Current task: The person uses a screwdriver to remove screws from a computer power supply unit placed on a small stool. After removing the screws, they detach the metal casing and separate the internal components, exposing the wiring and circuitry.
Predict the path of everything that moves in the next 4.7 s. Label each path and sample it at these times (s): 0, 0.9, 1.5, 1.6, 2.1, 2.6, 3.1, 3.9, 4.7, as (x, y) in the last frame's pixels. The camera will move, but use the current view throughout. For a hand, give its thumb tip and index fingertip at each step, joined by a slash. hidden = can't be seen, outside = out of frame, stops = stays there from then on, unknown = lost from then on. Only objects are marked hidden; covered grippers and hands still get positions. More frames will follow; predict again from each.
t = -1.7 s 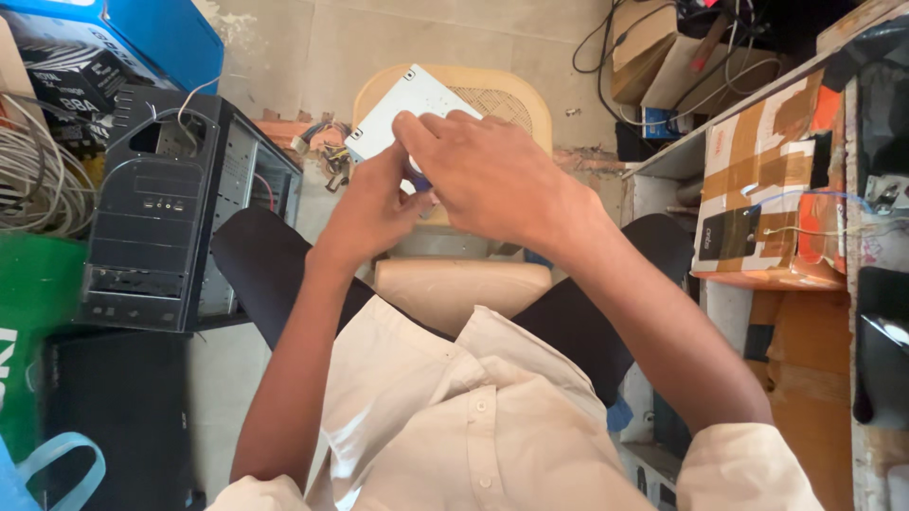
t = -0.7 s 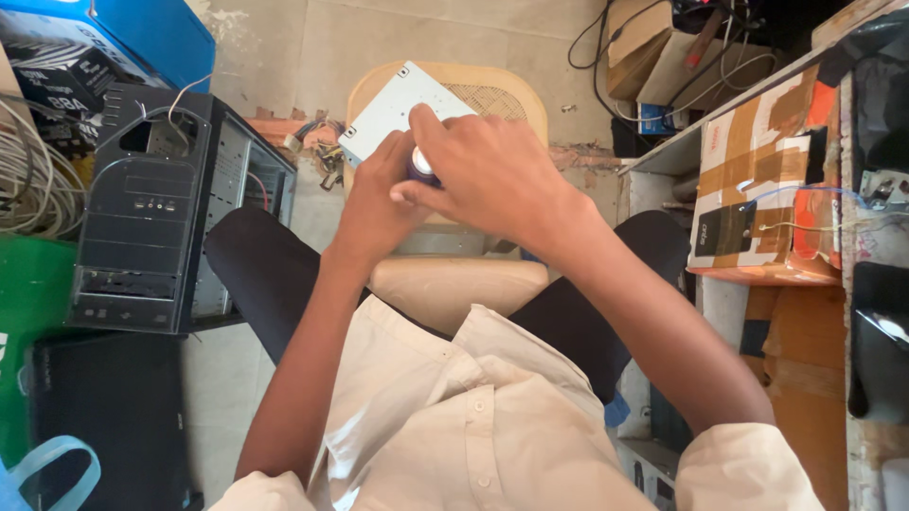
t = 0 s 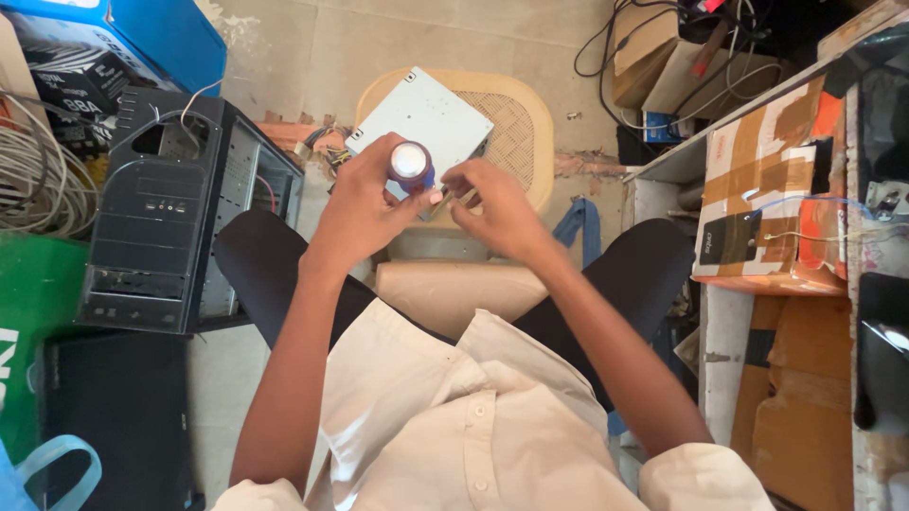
blue and red handled screwdriver: (413, 170) (349, 176) (323, 176) (321, 178) (288, 179) (235, 227) stops
left hand: (439, 194)/(416, 168) (395, 185)/(367, 170) (368, 185)/(329, 159) (366, 186)/(327, 159) (335, 185)/(294, 161) (251, 216)/(228, 212) stops
right hand: (452, 205)/(443, 175) (432, 205)/(433, 197) (437, 204)/(435, 198) (435, 204)/(435, 196) (543, 221)/(545, 210) (889, 272)/(894, 268) (879, 287)/(883, 282) (876, 288)/(878, 283) (877, 251)/(878, 243)

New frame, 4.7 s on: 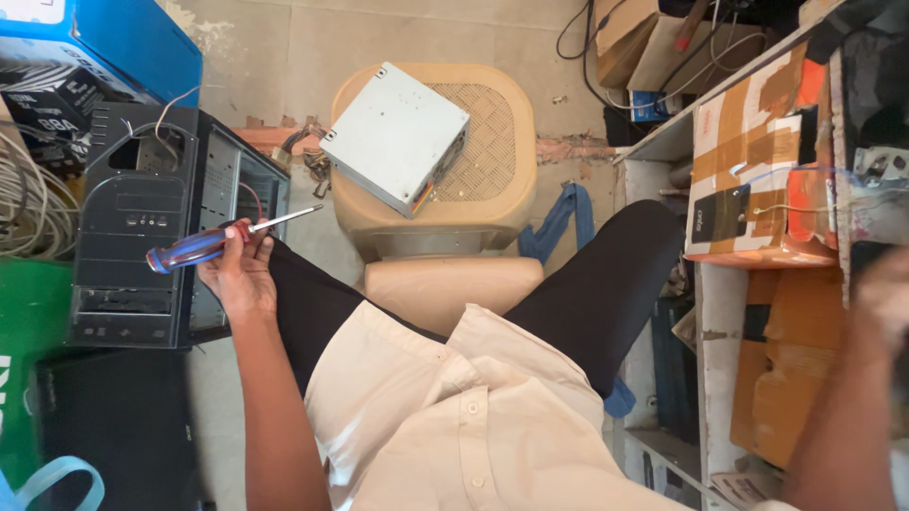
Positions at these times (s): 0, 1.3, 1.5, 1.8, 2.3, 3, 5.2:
blue and red handled screwdriver: (222, 240) (275, 168) (358, 95) (414, 56) (436, 52) (477, 54) (477, 57)
left hand: (234, 228)/(217, 227) (302, 166)/(279, 155) (395, 111)/(378, 92) (445, 74)/(425, 56) (465, 71)/(447, 51) (496, 87)/(475, 40) (504, 82)/(486, 37)
right hand: (872, 230)/(873, 221) (450, 228)/(446, 186) (458, 248)/(456, 220) (469, 250)/(468, 223) (468, 252)/(466, 227) (514, 110)/(520, 105) (469, 49)/(491, 29)

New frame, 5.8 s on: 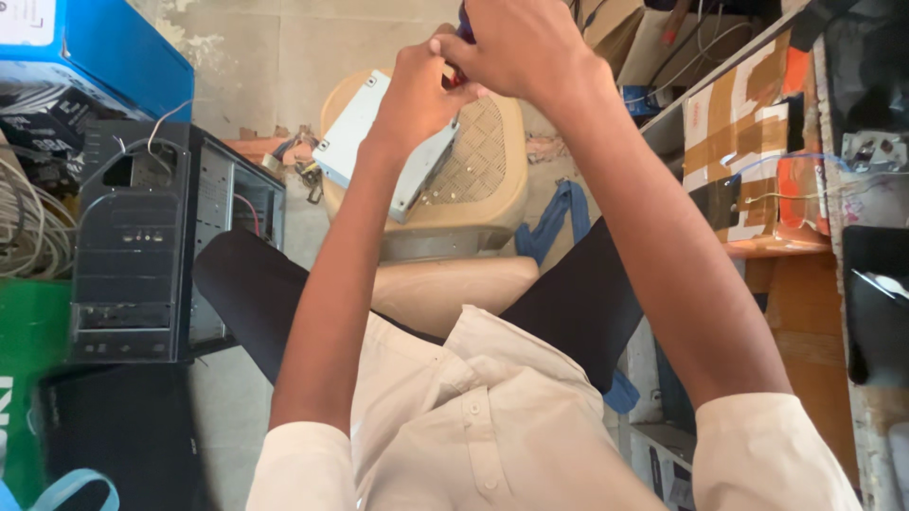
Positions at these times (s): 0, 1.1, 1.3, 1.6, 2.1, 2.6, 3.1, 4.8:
blue and red handled screwdriver: (460, 54) (471, 57) (466, 48) (470, 44) (466, 57) (459, 55) (457, 74) (476, 61)
left hand: (484, 89)/(464, 62) (489, 81)/(464, 54) (481, 82)/(474, 45) (487, 86)/(469, 57) (493, 84)/(464, 49) (488, 79)/(466, 46) (474, 86)/(469, 69) (481, 75)/(464, 65)
right hand: (444, 43)/(483, 34) (455, 37)/(481, 5) (473, 60)/(474, 21) (466, 62)/(489, 35) (455, 35)/(481, 21) (447, 53)/(478, 38) (444, 10)/(461, 17) unknown

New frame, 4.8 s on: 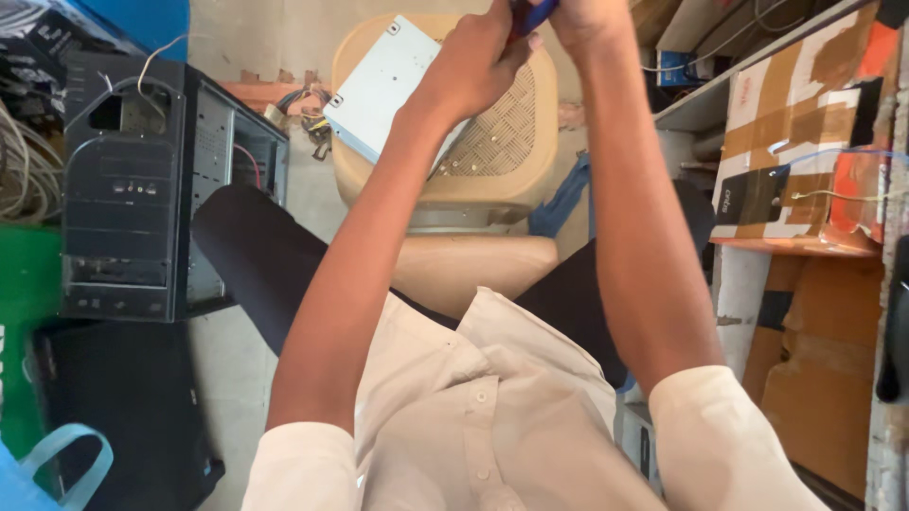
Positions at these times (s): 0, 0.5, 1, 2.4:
blue and red handled screwdriver: (525, 20) (511, 21) (506, 17) (521, 6)
left hand: (530, 38)/(510, 23) (511, 53)/(519, 4) (518, 44)/(510, 6) (535, 39)/outside

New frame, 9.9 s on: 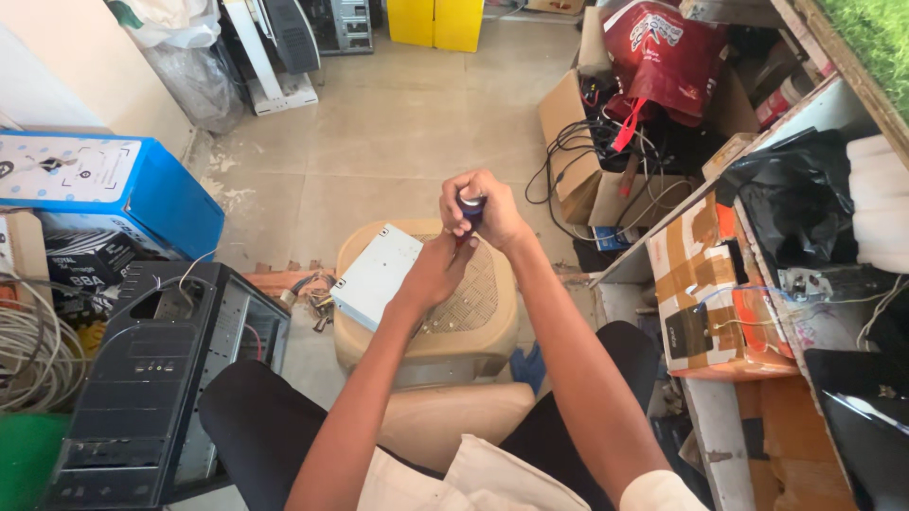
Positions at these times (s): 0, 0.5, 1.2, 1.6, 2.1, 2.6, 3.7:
blue and red handled screwdriver: (469, 214) (467, 216) (470, 224) (463, 210) (457, 215) (458, 223) (409, 224)
left hand: (471, 242)/(460, 241) (467, 247)/(460, 220) (468, 245)/(460, 227) (472, 243)/(461, 219) (477, 248)/(450, 232) (471, 250)/(452, 230) (433, 237)/(423, 229)
right hand: (467, 189)/(458, 215) (474, 184)/(460, 205) (467, 188)/(467, 212) (450, 205)/(484, 194) (445, 233)/(467, 196) (446, 238)/(456, 201) (453, 270)/(450, 259)

